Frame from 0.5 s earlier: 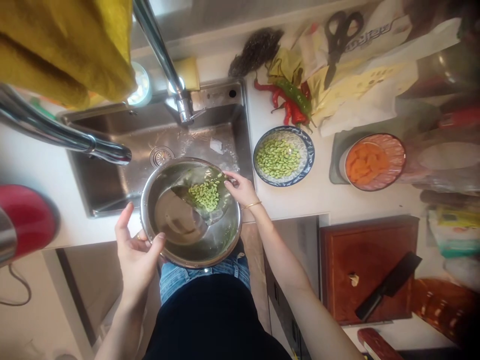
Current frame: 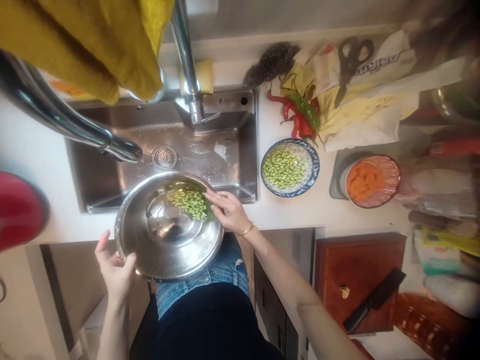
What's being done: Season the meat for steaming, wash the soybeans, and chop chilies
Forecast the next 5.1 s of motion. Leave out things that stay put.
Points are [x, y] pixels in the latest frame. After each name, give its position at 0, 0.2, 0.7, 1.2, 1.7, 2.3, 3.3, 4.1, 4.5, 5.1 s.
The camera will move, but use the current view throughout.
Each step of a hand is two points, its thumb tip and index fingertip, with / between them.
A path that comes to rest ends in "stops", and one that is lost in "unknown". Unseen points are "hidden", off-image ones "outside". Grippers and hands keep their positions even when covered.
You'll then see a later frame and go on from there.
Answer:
stainless steel bowl: [172, 227] [165, 230] [166, 237] [168, 237] [169, 236] [170, 233] [164, 232] [157, 240] [170, 239] [194, 227]
right hand: [214, 205]/[204, 195] [225, 175]/[220, 168] [230, 152]/[227, 150] [229, 151]/[227, 150] [221, 179]/[219, 178] [217, 118]/[215, 111] [191, 162]/[189, 163] [176, 234]/[186, 217] [187, 243]/[189, 238] [180, 238]/[184, 229]

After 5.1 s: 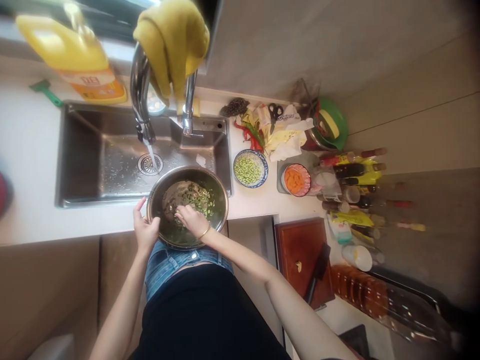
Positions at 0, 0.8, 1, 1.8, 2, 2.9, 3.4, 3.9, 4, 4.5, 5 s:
stainless steel bowl: [187, 207] [197, 210] [199, 209] [203, 209] [202, 209] [201, 209] [202, 209] [201, 209] [198, 210] [184, 202] [183, 193]
handful of green soybeans: hidden hidden hidden [190, 225] [189, 227] [210, 215] [237, 193] [251, 169] hidden hidden hidden
left hand: [159, 217]/[144, 199] [168, 218]/[156, 199] [169, 218]/[158, 198] [173, 220]/[164, 198] [172, 219]/[163, 199] [173, 217]/[164, 197] [174, 217]/[165, 196] [172, 216]/[160, 196] [169, 216]/[155, 195] [156, 206]/[125, 184] [158, 198]/[117, 172]
right hand: [175, 217]/[177, 213] [246, 168]/[250, 160] [243, 172]/[240, 169] [187, 232]/[189, 229] [185, 232]/[184, 231] [211, 210]/[199, 206] [239, 184]/[232, 180] [248, 169]/[245, 162] [232, 178]/[229, 174] [211, 175]/[204, 173] [207, 169]/[203, 163]

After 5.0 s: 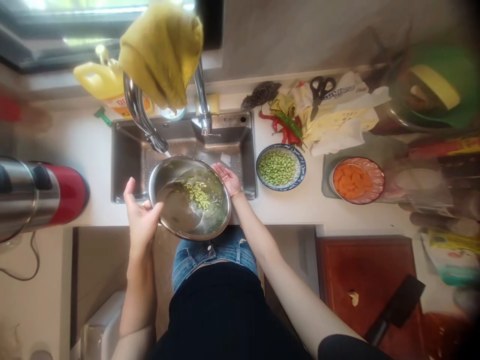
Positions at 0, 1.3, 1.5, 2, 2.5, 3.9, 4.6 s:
stainless steel bowl: [190, 198] [187, 199] [187, 199] [184, 200] [184, 201] [172, 213] [172, 213]
left hand: [164, 203]/[133, 180] [165, 206]/[136, 177] [166, 207]/[135, 178] [165, 208]/[133, 178] [164, 210]/[133, 179] [149, 224]/[127, 201] [151, 224]/[129, 201]
right hand: [225, 170]/[220, 164] [216, 171]/[210, 168] [214, 171]/[210, 168] [214, 173]/[210, 170] [214, 173]/[212, 171] [221, 169]/[213, 165] unknown

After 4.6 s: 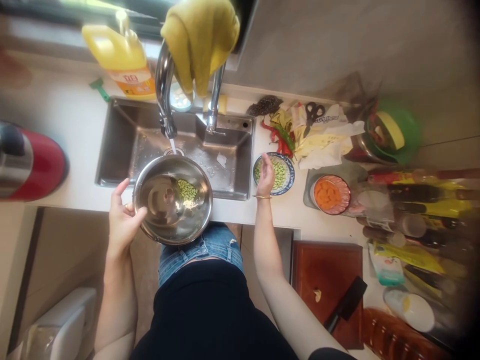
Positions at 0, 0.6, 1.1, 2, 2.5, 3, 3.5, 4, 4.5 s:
stainless steel bowl: [173, 200] [181, 193] [184, 192] [183, 192] [183, 190] [181, 189] [171, 200] [178, 205] [180, 205]
few green soybeans: hidden hidden hidden hidden hidden hidden [222, 175] [232, 171] hidden
left hand: [151, 207]/[128, 180] [172, 196]/[140, 167] [176, 193]/[140, 163] [169, 195]/[132, 161] [171, 192]/[139, 157] [168, 192]/[134, 156] [144, 208]/[113, 185] [153, 211]/[129, 187] [158, 210]/[136, 183]

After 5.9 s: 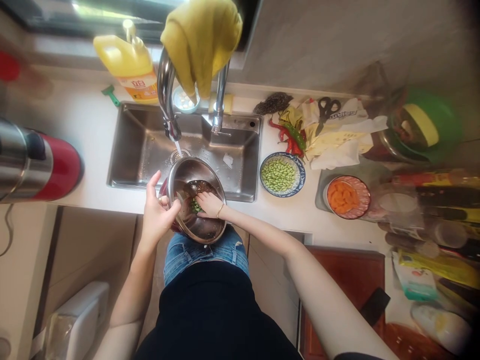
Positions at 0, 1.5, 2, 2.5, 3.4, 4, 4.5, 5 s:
left hand: [185, 201]/[160, 173] [179, 206]/[160, 179] stops
right hand: [198, 214]/[197, 200] [268, 171]/[270, 162] [198, 208]/[197, 199] [198, 210]/[194, 210] [281, 171]/[268, 171] [201, 210]/[198, 194] [196, 208]/[194, 205] [199, 199]/[196, 201]

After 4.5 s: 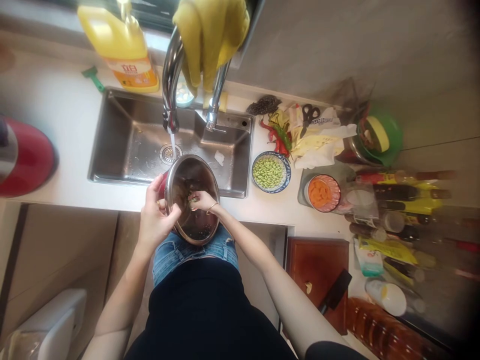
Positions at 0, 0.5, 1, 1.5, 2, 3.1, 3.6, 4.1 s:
right hand: [190, 204]/[188, 201] [194, 195]/[192, 196] unknown

